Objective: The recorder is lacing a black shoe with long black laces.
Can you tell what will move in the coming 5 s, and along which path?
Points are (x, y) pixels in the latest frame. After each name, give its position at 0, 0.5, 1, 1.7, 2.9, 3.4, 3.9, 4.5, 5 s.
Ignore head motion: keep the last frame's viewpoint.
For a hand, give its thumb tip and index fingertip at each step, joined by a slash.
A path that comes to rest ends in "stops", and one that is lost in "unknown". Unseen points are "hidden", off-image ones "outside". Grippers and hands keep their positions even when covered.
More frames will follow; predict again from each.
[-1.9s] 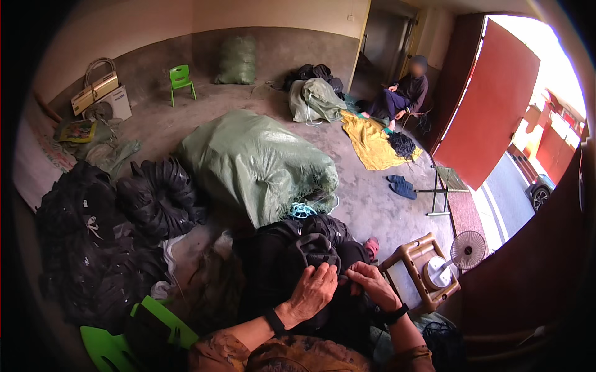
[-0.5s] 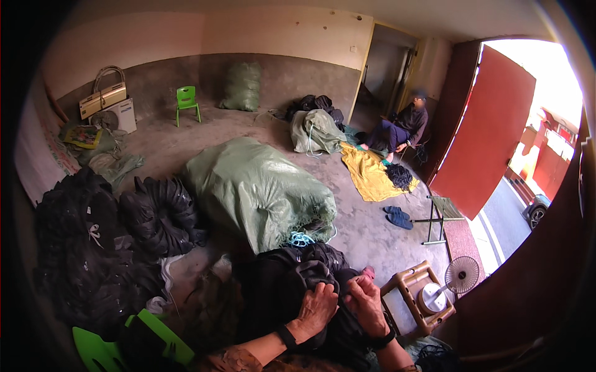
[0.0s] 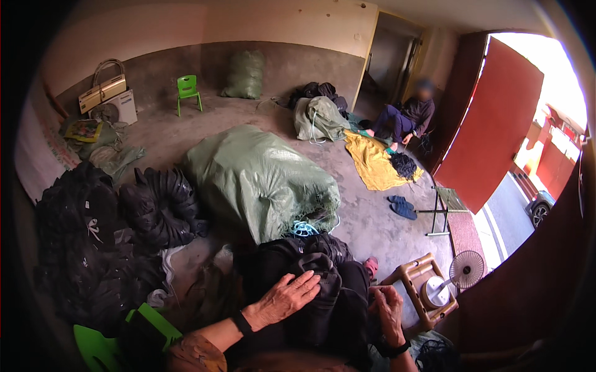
long black shoelace: (354, 292) (332, 303) (320, 289) (341, 288) (414, 249) (429, 233) (410, 245) (417, 246) (408, 219)
left hand: (304, 297)/(316, 287) (308, 298)/(305, 293) (320, 283)/(321, 283) (319, 299)/(318, 293) (302, 286)/(314, 276) (310, 296)/(316, 292) (312, 303)/(311, 300) (296, 291)/(297, 283) (337, 273)/(342, 276)
right hand: (376, 291)/(373, 294) (336, 304)/(334, 303) (317, 291)/(311, 290) (364, 283)/(356, 280) (493, 199)/(491, 191) (535, 130)/(523, 115) (478, 188)/(464, 183) (527, 160)/(530, 140) (521, 145)/(516, 117)

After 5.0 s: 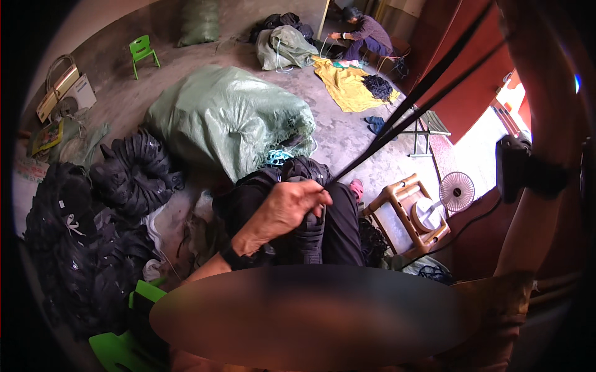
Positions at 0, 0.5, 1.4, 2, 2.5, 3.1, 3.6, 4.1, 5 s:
black shoe upper: (310, 223) (306, 216) (300, 219) (300, 224) (303, 219) (302, 218) (301, 220) (304, 210) (306, 220)
long black shoelace: (396, 126) (309, 221) (301, 227) (303, 227) (308, 222) (308, 205) (304, 211) (317, 201) (355, 215)
left hand: (320, 198)/(325, 200) (153, 170)/(160, 170) (274, 228)/(273, 227) (281, 222)/(277, 222) (288, 224)/(288, 221) (288, 222)/(294, 219) (287, 226)/(292, 218) (312, 224)/(316, 219) (290, 223)/(301, 210)
right hand: (519, 62)/(512, 33) (442, 206)/(441, 208) (326, 222)/(327, 223) (326, 223)/(327, 224) (327, 223)/(327, 214) (330, 224)/(325, 215) (322, 227)/(325, 217) (328, 194)/(323, 197) (464, 171)/(458, 170)

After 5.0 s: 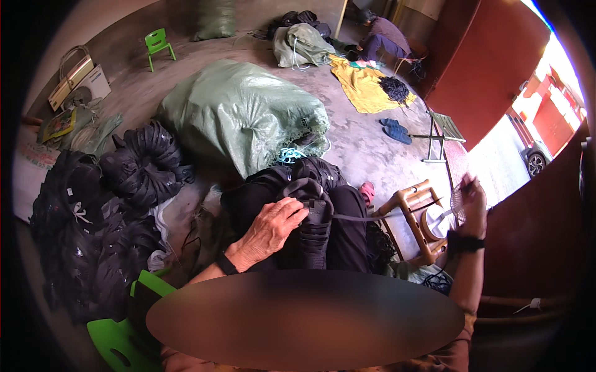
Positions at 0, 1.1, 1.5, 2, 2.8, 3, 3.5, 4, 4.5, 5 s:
black shoe upper: (312, 221) (310, 220) (313, 219) (304, 218) (305, 228) (305, 228) (302, 229) (301, 229) (301, 230) (310, 222)
long black shoelace: (363, 219) (373, 183) (399, 170) (306, 212) (313, 222) (313, 222) (306, 223) (303, 222) (304, 221) (313, 221)
left hand: (296, 224)/(307, 211) (296, 226)/(305, 211) (298, 208)/(308, 198) (192, 162)/(199, 150) (260, 211)/(260, 210) (284, 228)/(280, 225) (276, 232)/(275, 232) (277, 227)/(276, 225) (273, 223)/(272, 220) (293, 220)/(289, 220)
right hand: (475, 179)/(470, 178) (434, 153)/(427, 147) (537, 72)/(518, 57) (472, 173)/(472, 169) (337, 219)/(337, 220) (334, 221)/(334, 223) (330, 220)/(329, 221) (326, 222)/(326, 223) (328, 217)/(332, 220) (334, 218)/(337, 220)

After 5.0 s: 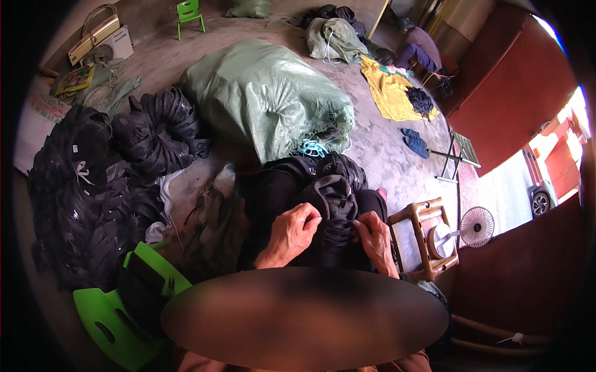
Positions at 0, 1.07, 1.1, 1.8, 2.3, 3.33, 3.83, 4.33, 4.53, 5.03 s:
black shoe upper: (332, 221) (339, 217) (340, 216) (346, 220) (348, 218) (327, 220) (333, 217) (306, 155) (304, 141) (329, 128)
long black shoelace: (337, 221) (342, 214) (341, 213) (370, 211) (349, 206) (327, 212) (340, 215) hidden hidden hidden
left hand: (317, 217)/(313, 216) (319, 222)/(325, 215) (320, 222)/(326, 216) (349, 259)/(345, 254) (340, 248)/(352, 237) (312, 227)/(318, 212) (321, 215)/(321, 208) (289, 156)/(298, 142) (288, 144)/(293, 145) (276, 196)/(287, 191)
right hand: (356, 222)/(358, 224) (354, 224)/(356, 219) (353, 223)/(355, 219) (402, 159)/(388, 164) (390, 202)/(393, 192) (334, 219)/(330, 216) (372, 245)/(381, 223) (341, 203)/(343, 174) (328, 158)/(329, 141) (362, 164)/(355, 161)

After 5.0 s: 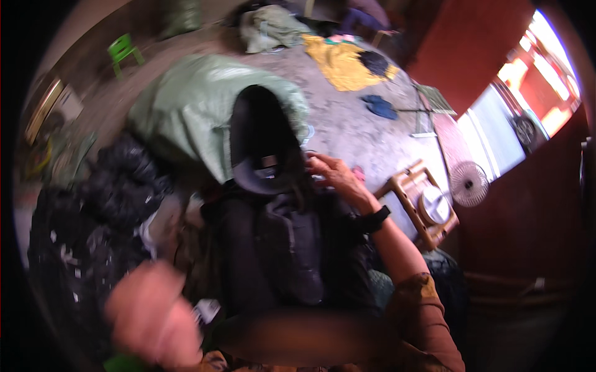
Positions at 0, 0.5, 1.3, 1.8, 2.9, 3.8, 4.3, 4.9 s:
long black shoelace: hidden hidden hidden hidden hidden hidden (365, 266) (341, 306)
left hand: (192, 265)/(206, 253) (172, 308)/(162, 274) (126, 338)/(101, 315) (283, 238)/(271, 214) (295, 215)/(275, 192) (281, 247)/(260, 214) (293, 248)/(267, 216) (352, 310)/(352, 284)
right hand: (317, 162)/(312, 159) (316, 213)/(311, 205) (285, 202)/(275, 196) (272, 207)/(260, 204) (300, 220)/(308, 197) (368, 257)/(370, 252) (364, 270)/(366, 266) (341, 285)/(334, 280)

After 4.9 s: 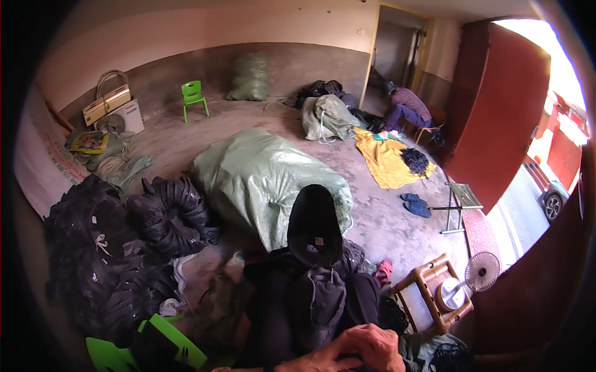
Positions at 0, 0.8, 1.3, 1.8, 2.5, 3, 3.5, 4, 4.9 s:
long black shoelace: (352, 356) (265, 339) (287, 353) (307, 340) (346, 339) (323, 313) (314, 339) (336, 336) (316, 314)
left hand: (360, 362)/(364, 343) (141, 259)/(144, 263) (167, 279)/(192, 282) (132, 279)/(140, 275) (317, 342)/(322, 306) (173, 279)/(181, 272) (135, 276)/(138, 271) (324, 336)/(328, 331) (208, 283)/(223, 280)
right hand: (356, 339)/(352, 333) (361, 358)/(358, 355) (424, 306)/(418, 301) (458, 310)/(455, 310) (384, 328)/(371, 327) (457, 305)/(453, 297) (495, 305)/(495, 301) (356, 323)/(352, 322) (442, 310)/(437, 307)

